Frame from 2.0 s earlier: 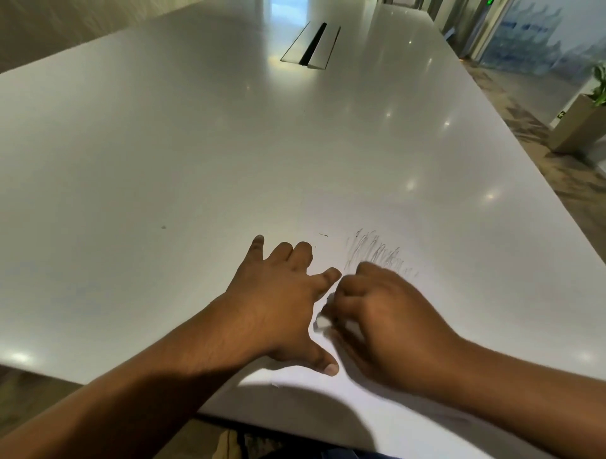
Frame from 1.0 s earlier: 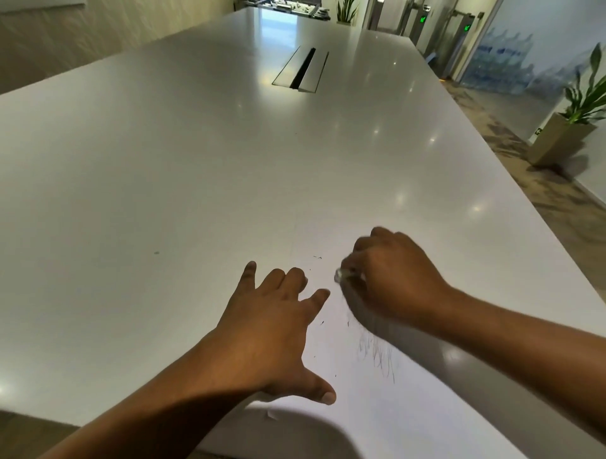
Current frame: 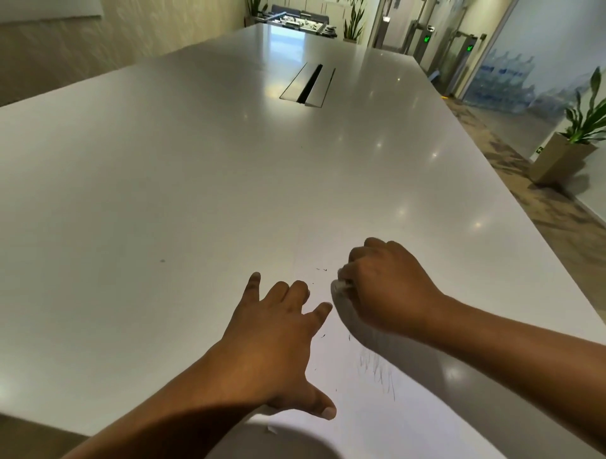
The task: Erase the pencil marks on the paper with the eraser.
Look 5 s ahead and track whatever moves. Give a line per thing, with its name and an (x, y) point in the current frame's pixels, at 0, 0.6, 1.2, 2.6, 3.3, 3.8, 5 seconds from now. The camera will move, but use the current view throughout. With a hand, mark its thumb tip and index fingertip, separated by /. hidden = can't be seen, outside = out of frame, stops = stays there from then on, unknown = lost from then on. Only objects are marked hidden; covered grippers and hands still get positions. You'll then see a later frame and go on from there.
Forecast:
small white eraser: (342, 285) (386, 272) (369, 284) (329, 307) (302, 333) (376, 293) (345, 272)
left hand: (336, 400)/(334, 291) (351, 357)/(336, 268) (320, 316)/(326, 239) (310, 317)/(309, 256) (311, 317)/(306, 260) (311, 316)/(303, 261) (346, 325)/(348, 247)
right hand: (348, 278)/(355, 292) (368, 276)/(375, 269) (367, 291)/(366, 272) (331, 307)/(322, 313) (309, 320)/(314, 338) (373, 295)/(367, 296) (348, 265)/(342, 274)

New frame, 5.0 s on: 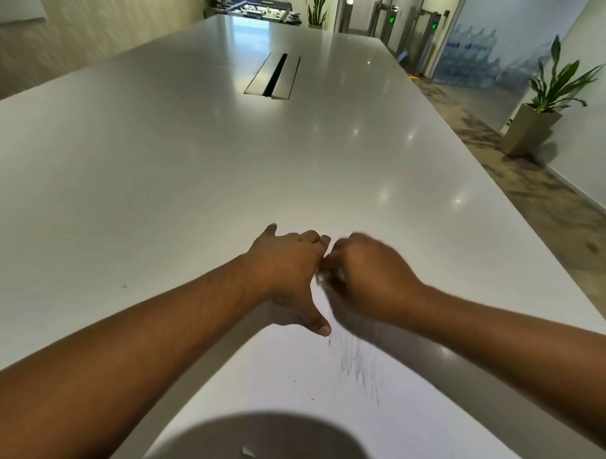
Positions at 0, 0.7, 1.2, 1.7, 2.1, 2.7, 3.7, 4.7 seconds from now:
small white eraser: (324, 275) (329, 290) (341, 275) (337, 303) (341, 285) (330, 313) (338, 304) (346, 273)
left hand: (330, 331)/(327, 247) (331, 332)/(320, 261) (331, 332)/(321, 261) (330, 333)/(319, 262) (320, 352)/(320, 260) (318, 353)/(325, 251) (318, 354)/(320, 257) (319, 354)/(323, 251)
right hand: (326, 268)/(321, 277) (327, 285)/(322, 291) (340, 268)/(339, 271) (336, 294)/(340, 303) (342, 279)/(336, 283) (331, 313)/(326, 320) (342, 299)/(343, 311) (347, 265)/(349, 276)

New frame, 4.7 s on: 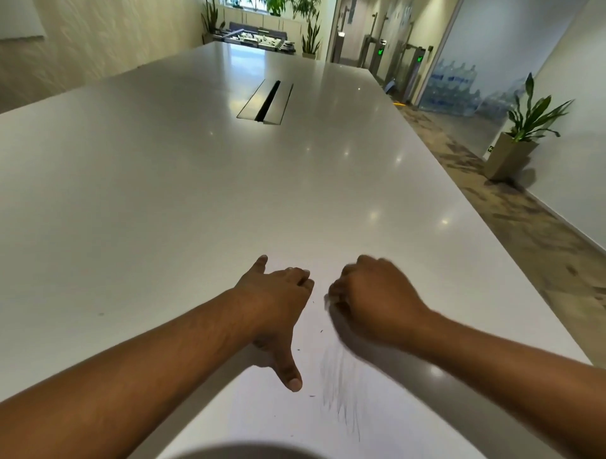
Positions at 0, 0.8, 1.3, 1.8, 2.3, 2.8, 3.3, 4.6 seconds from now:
small white eraser: (329, 301) (325, 330) (319, 393) (321, 353) (328, 382) (352, 358) (380, 368) (297, 343)
left hand: (300, 387)/(308, 278) (301, 387)/(307, 280) (300, 388)/(308, 280) (299, 390)/(306, 280) (302, 392)/(311, 281) (304, 391)/(312, 277) (296, 392)/(281, 276) (281, 429)/(280, 307)
right hand: (331, 294)/(333, 304) (330, 325)/(335, 340) (327, 392)/(324, 402) (322, 351)/(319, 358) (332, 388)/(329, 398) (348, 356)/(333, 346) (371, 378)/(379, 372) (297, 342)/(296, 352)

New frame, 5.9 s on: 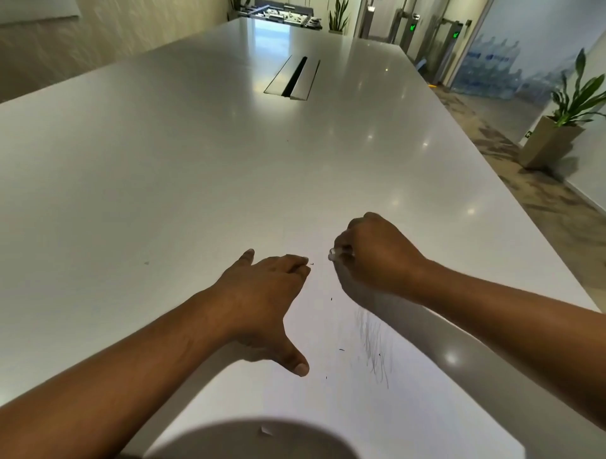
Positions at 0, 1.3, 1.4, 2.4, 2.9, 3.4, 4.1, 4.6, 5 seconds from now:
small white eraser: (334, 254) (377, 296) (374, 306) (360, 362) (364, 284) (358, 295) (365, 315) (369, 323) (367, 276)
left hand: (309, 367)/(309, 260) (372, 394)/(363, 266) (377, 403)/(355, 262) (372, 402)/(353, 263) (374, 400)/(357, 261) (375, 405)/(349, 255) (376, 405)/(354, 263) (373, 404)/(359, 289) (374, 404)/(359, 290)
right hand: (335, 248)/(339, 261) (375, 299)/(372, 294) (369, 311)/(365, 308) (362, 364)/(350, 364) (362, 285)/(360, 285) (354, 289)/(354, 292) (367, 313)/(366, 322) (376, 325)/(366, 332) (367, 269)/(371, 278)

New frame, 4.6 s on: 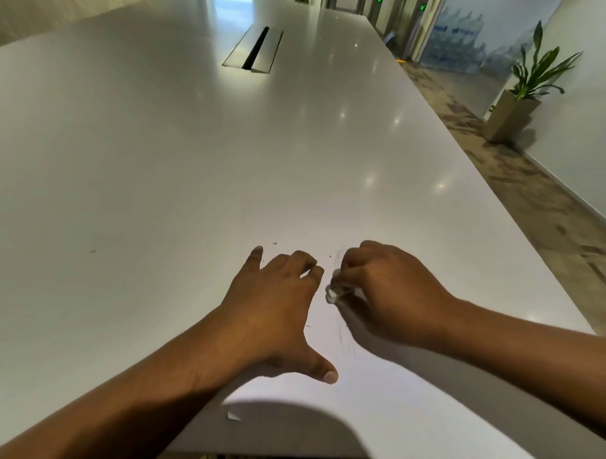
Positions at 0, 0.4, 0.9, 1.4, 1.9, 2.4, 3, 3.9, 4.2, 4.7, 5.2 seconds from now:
small white eraser: (333, 294) (332, 249) (338, 243) (335, 267) (360, 250) (373, 270) (361, 279) (347, 307) (346, 310) (344, 255) (333, 302)
left hand: (339, 371)/(324, 263) (340, 372)/(324, 263) (339, 371)/(325, 259) (340, 369)/(326, 259) (339, 366)/(331, 256) (327, 296)/(328, 288) (360, 367)/(337, 265) (356, 369)/(336, 271) (355, 368)/(339, 264) (357, 370)/(332, 224) (356, 369)/(329, 225)
right hand: (339, 296)/(330, 303) (331, 242)/(336, 252) (340, 235)/(345, 245) (341, 261)/(348, 270) (354, 250)/(348, 244) (356, 272)/(359, 270) (362, 285)/(357, 274) (351, 309)/(342, 313) (349, 309)/(342, 316) (340, 252)/(347, 261) (337, 301)/(332, 309)

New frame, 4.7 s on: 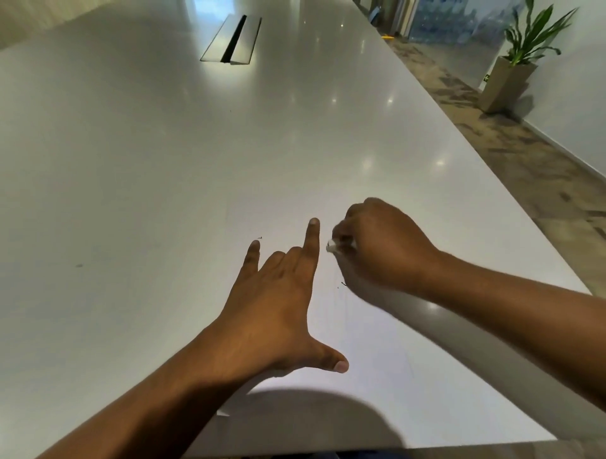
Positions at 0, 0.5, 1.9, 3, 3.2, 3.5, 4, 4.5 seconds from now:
small white eraser: (333, 246) (324, 295) (355, 252) (341, 281) (346, 266) (340, 300) (331, 263) (341, 249)
left hand: (353, 362)/(315, 216) (352, 361)/(313, 217) (351, 360)/(332, 252) (351, 364)/(328, 267) (351, 365)/(328, 269) (348, 364)/(326, 267) (350, 361)/(321, 219) (349, 361)/(323, 221)
right hand: (329, 243)/(338, 252) (328, 294)/(324, 303) (360, 260)/(350, 251) (346, 281)/(341, 291) (350, 269)/(346, 279) (342, 301)/(342, 315) (332, 260)/(332, 271) (340, 246)/(341, 256)

